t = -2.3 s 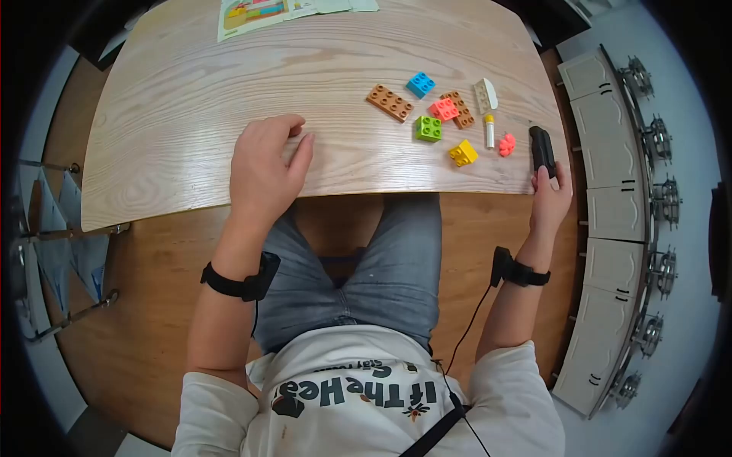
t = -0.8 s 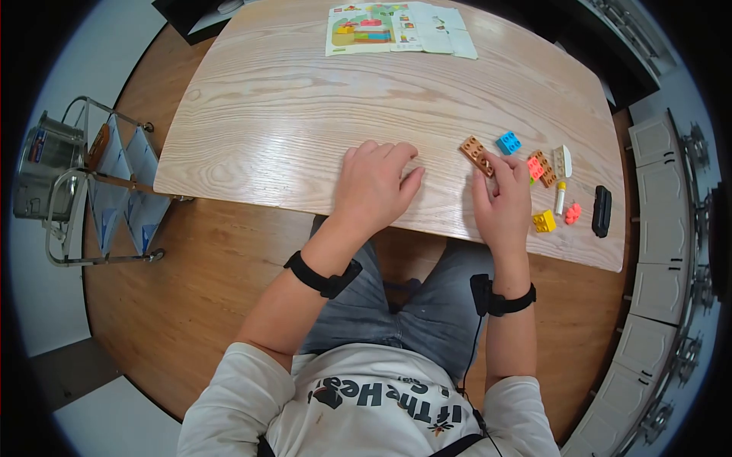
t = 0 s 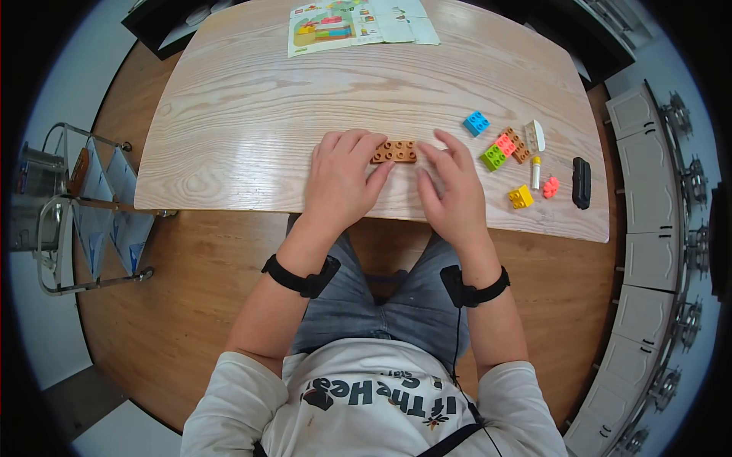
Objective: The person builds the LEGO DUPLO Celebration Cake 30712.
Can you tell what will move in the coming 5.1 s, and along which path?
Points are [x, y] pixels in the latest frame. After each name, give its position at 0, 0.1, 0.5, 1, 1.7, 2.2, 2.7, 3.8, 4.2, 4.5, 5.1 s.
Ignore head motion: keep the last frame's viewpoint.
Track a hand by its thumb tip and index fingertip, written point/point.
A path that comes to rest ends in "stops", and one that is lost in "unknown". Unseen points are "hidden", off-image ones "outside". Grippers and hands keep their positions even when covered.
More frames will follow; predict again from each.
lime green 2x2 DUPLO brick: [493, 158] [493, 158] [493, 158] [493, 158] [463, 149] [444, 150] [420, 142] [389, 152] [386, 153] [391, 155] [396, 155]
yellow 2x2 DUPLO brick: [520, 197] [520, 197] [520, 197] [520, 197] [520, 197] [520, 197] [520, 197] [520, 197] [520, 197] [520, 197] [502, 184]
right hand: [419, 174]/[422, 147] [436, 161]/[446, 136] [433, 157]/[456, 125] [441, 165]/[456, 145] [433, 166]/[442, 151] [441, 163]/[454, 136] [425, 156]/[432, 127] [398, 168]/[390, 141] [392, 167]/[388, 152] [391, 164]/[389, 152] [464, 171]/[469, 164]

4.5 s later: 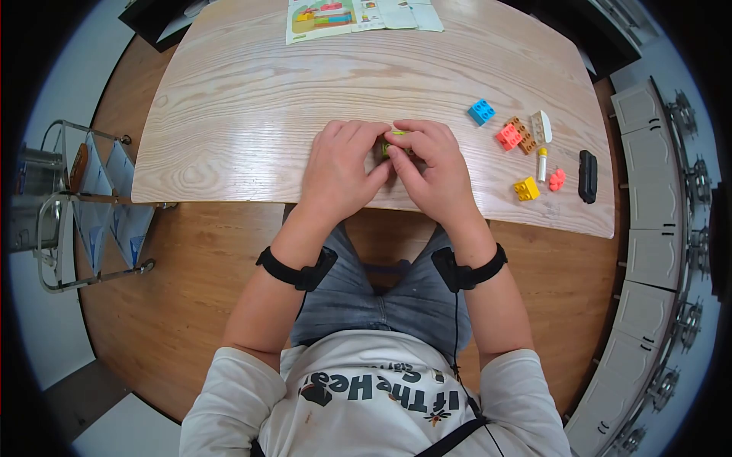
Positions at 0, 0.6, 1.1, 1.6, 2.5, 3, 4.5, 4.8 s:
yellow 2x2 DUPLO brick: [526, 189] [510, 175] [495, 163] [429, 140] [421, 140] stops
right hand: [392, 152]/[391, 139] [469, 161]/[474, 153] [480, 164]/[485, 145] [422, 160]/[432, 115] [426, 155]/[430, 126] [424, 158]/[430, 130] stops

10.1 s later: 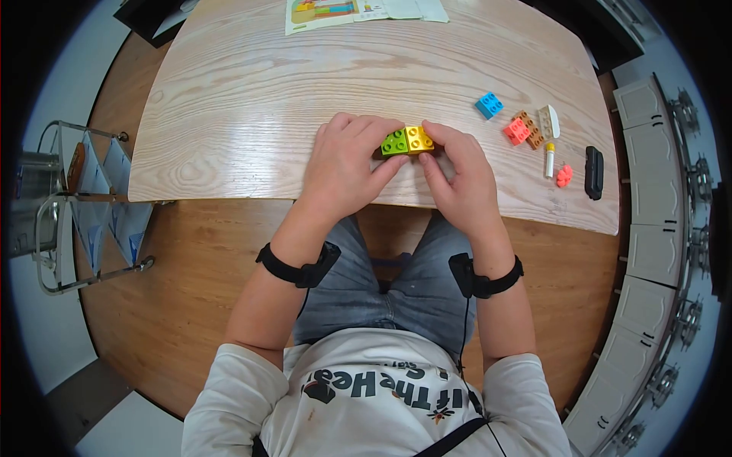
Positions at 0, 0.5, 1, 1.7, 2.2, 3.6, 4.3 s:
right hand: [426, 157]/[427, 127] [420, 161]/[422, 127] [416, 165]/[413, 140] [420, 160]/[421, 131] stops

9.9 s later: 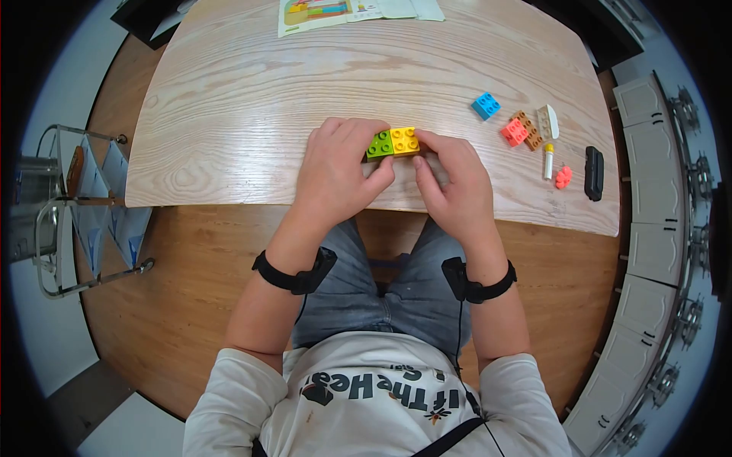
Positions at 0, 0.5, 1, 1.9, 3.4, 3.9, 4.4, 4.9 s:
lime green 2x2 DUPLO brick: [380, 144] [382, 144] [377, 146] [377, 149] [377, 150] [378, 149] [367, 157] hidden
yellow 2x2 DUPLO brick: [405, 141] [407, 138] [403, 143] [397, 150] [404, 146] [398, 146] [405, 151] [407, 156]
blue 2x2 DUPLO brick: [485, 106] [485, 106] [485, 106] [485, 106] [458, 137] [417, 141] [382, 142] [380, 153]
left hand: [383, 158]/[383, 128] [391, 160]/[384, 124] [398, 161]/[389, 121] [390, 164]/[384, 115] [392, 163]/[388, 119] [392, 166]/[384, 116] [380, 161]/[385, 114] [378, 165]/[384, 118]
right hand: [418, 162]/[419, 134] [419, 161]/[420, 129] [418, 166]/[421, 134] [387, 203]/[402, 127] [455, 155]/[467, 134] [412, 159]/[428, 127] [381, 166]/[389, 133] [392, 165]/[380, 135]

